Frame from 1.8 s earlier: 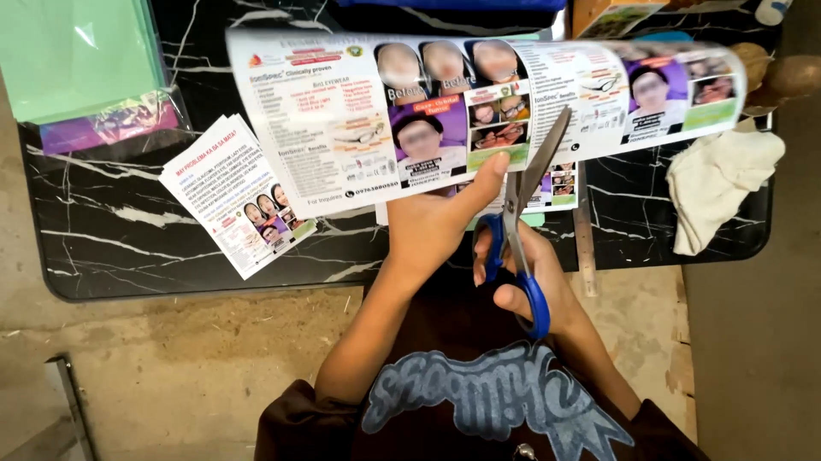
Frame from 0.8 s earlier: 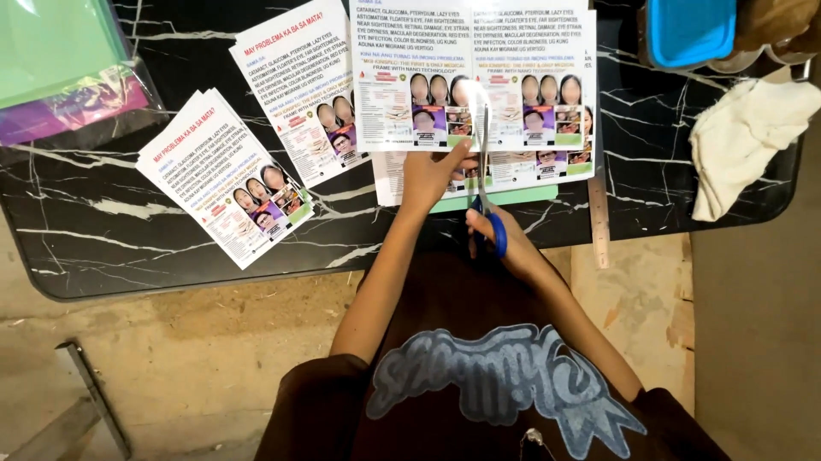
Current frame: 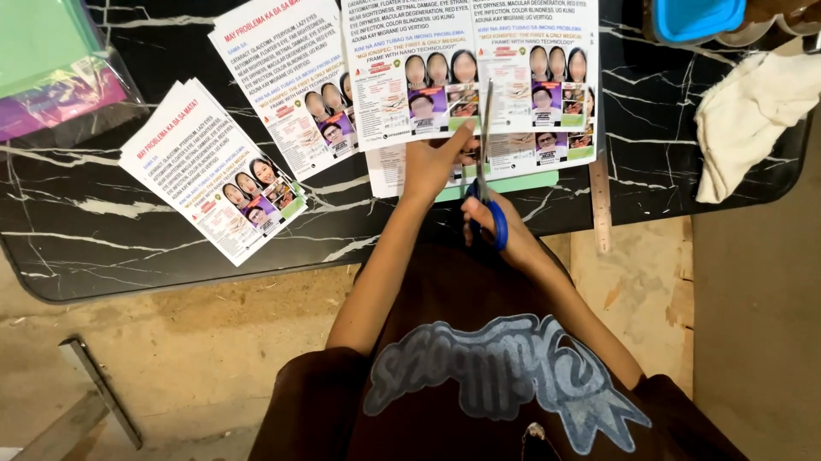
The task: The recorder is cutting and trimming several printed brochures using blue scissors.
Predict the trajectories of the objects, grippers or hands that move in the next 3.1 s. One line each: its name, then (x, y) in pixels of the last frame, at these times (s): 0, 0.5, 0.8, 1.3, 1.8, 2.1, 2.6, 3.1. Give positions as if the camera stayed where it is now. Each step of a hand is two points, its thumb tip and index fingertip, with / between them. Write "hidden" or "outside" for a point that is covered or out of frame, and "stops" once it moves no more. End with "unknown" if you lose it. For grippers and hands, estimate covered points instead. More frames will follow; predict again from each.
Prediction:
blue-handled scissors: (482, 186) (527, 175) (530, 163) (586, 154) (610, 156) (591, 149) (613, 144) (609, 139)
printed eye-care brochure sheet: (449, 64) (446, 27) (390, 24) (484, 122) (451, 84) (462, 63) (445, 87) (441, 58)
left hand: (470, 125)/(467, 125) (482, 113)/(495, 112) (425, 87)/(457, 114) (392, 190)/(422, 138) (343, 52)/outside (340, 54)/(336, 26) (347, 113)/(333, 81) (303, 37)/(296, 9)
right hand: (475, 201)/(465, 213) (505, 241)/(493, 197) (521, 205)/(483, 191) (571, 120)/(550, 98) (556, 152)/(545, 127) (540, 152)/(541, 122) (546, 140)/(555, 141) (543, 140)/(545, 162)

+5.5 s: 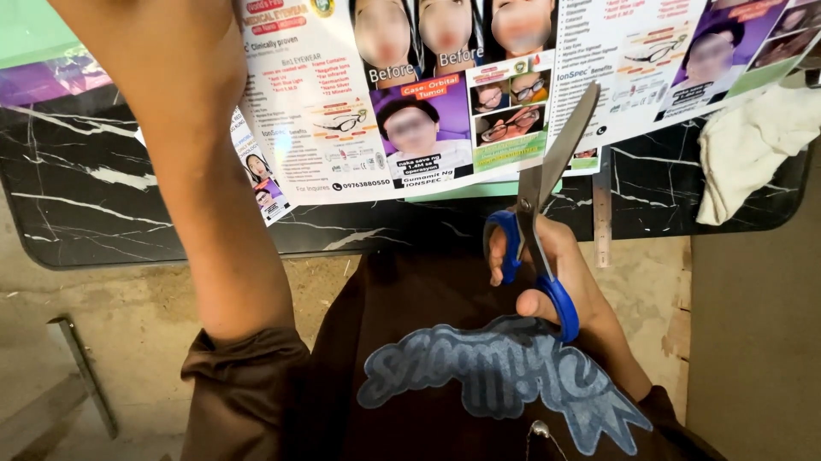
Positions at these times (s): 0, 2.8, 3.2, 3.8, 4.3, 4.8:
right hand: (528, 310)/(498, 252) (493, 283)/(506, 264) (493, 280)/(507, 266) (508, 288)/(506, 263) (498, 279)/(509, 268) (496, 273)/(510, 269)

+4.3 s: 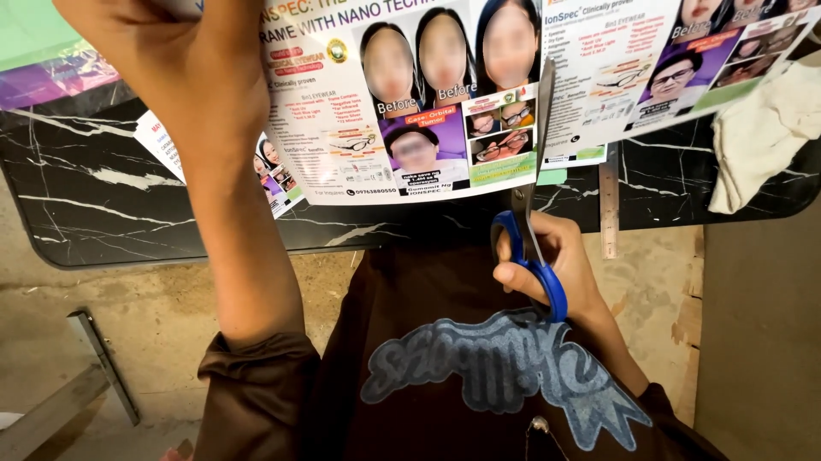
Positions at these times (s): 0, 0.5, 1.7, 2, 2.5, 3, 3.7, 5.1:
blue-handled scissors: (526, 211) (526, 214) (527, 223) (529, 229) (528, 234) (531, 237) (535, 238) (529, 242)
printed eye-care brochure sheet: (449, 83) (449, 83) (449, 81) (447, 87) (445, 85) (446, 83) (452, 78) (448, 52)
left hand: outside outside outside outside outside/(264, 14) outside/(283, 9) outside/(311, 0) (346, 15)/outside
right hand: (496, 274)/(508, 262) (494, 269)/(508, 264) (494, 259)/(507, 259) (502, 263)/(505, 251) (495, 259)/(505, 255) (497, 261)/(504, 248) (498, 250)/(506, 248) (489, 241)/(489, 226)

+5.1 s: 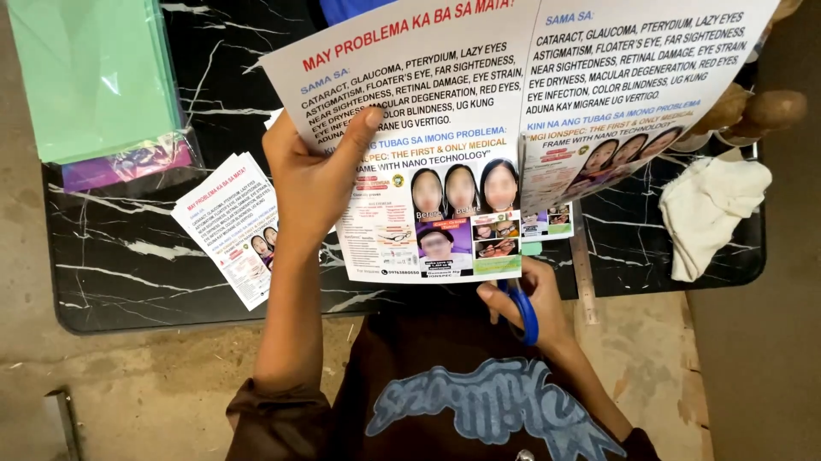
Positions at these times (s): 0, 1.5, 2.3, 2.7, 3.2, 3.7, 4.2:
blue-handled scissors: (518, 292) (525, 299) (533, 300) (533, 302) (535, 303) stops
printed eye-care brochure sheet: (449, 141) (443, 142) (445, 148) (444, 151) (446, 165) (445, 172) (445, 189)
left hand: (376, 116)/(366, 101) (383, 127)/(375, 110) (388, 129)/(381, 116) (391, 131)/(385, 118) (399, 137)/(394, 124) (403, 148)/(401, 137) (401, 152)/(397, 142)
right hand: (483, 290)/(483, 278) (482, 285)/(486, 272) (494, 276)/(489, 258) (490, 276)/(488, 255) (493, 273)/(493, 256) (516, 260)/(522, 243) (510, 261)/(502, 248)

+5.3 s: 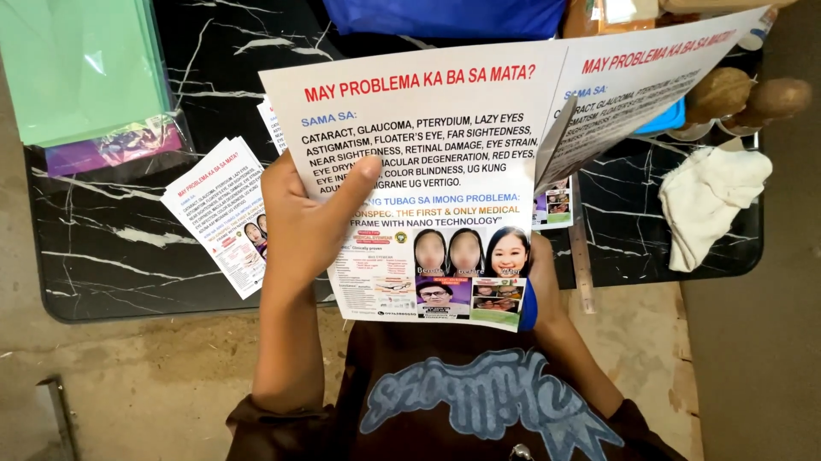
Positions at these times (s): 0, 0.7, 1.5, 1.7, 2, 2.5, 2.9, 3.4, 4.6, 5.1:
blue-handled scissors: (530, 305) (556, 118) (568, 106) (570, 104) (570, 105) (564, 102) (579, 106) (582, 102) (483, 155) (532, 141)
printed eye-care brochure sheet: (430, 192) (413, 206) (421, 218) (422, 217) (420, 218) (419, 218) (425, 219) (429, 224) (363, 155) (371, 178)
left hand: (372, 165)/(370, 152) (357, 173)/(355, 159) (370, 189)/(369, 175) (372, 189)/(370, 172) (370, 192)/(370, 176) (368, 193)/(365, 174) (372, 194)/(370, 179) (377, 198)/(375, 181) (319, 133)/(330, 131) (352, 170)/(336, 137)
right hand: (493, 264)/(503, 236) (491, 265)/(505, 231) (518, 259)/(505, 248) (522, 238)/(509, 225) (511, 241)/(503, 231) (520, 233)/(506, 222) (514, 251)/(504, 241) (505, 237)/(498, 226) (467, 177)/(469, 185) (503, 161)/(513, 165)

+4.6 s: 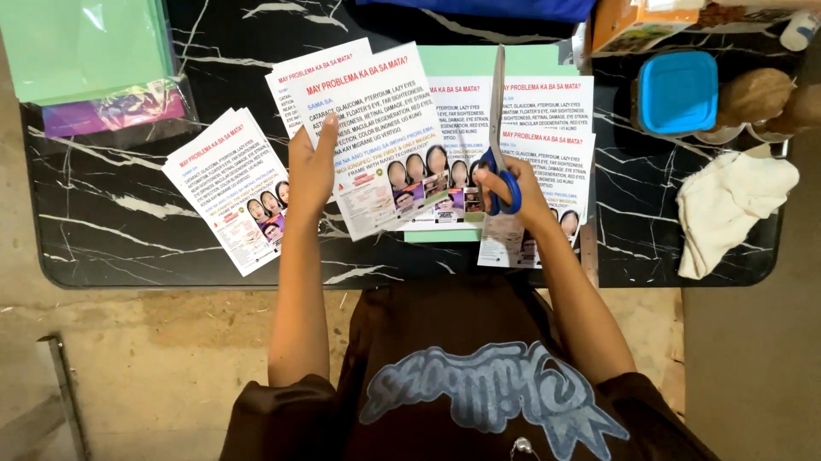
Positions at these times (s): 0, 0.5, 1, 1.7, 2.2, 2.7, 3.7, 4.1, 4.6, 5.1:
blue-handled scissors: (496, 151) (548, 140) (558, 155) (555, 162) (560, 161) (568, 170) (595, 180) (596, 195) stops
printed eye-care brochure sheet: (378, 143) (384, 168) (355, 162) (208, 211) (226, 200) stops
printed eye-care brochure: (545, 199) (545, 199) (545, 199) (545, 199) (545, 199) (545, 199) (533, 180) (541, 188) (521, 159) (296, 113)
left hand: (333, 119)/(344, 118) (363, 159)/(349, 125) (319, 141)/(316, 134) (163, 193)/(162, 198) (240, 174)/(184, 184) (532, 234)/(484, 163) (498, 206)/(482, 168) (509, 208)/(490, 172) (477, 187)/(473, 163) (277, 142)/(258, 125)
right hand: (479, 173)/(481, 181) (516, 159)/(527, 163) (525, 180)/(534, 186) (532, 177)/(534, 185) (538, 175)/(538, 182) (537, 188)/(539, 194) (569, 193)/(566, 199) (568, 212)/(567, 221) (569, 215)/(569, 224) (570, 217)/(570, 228)

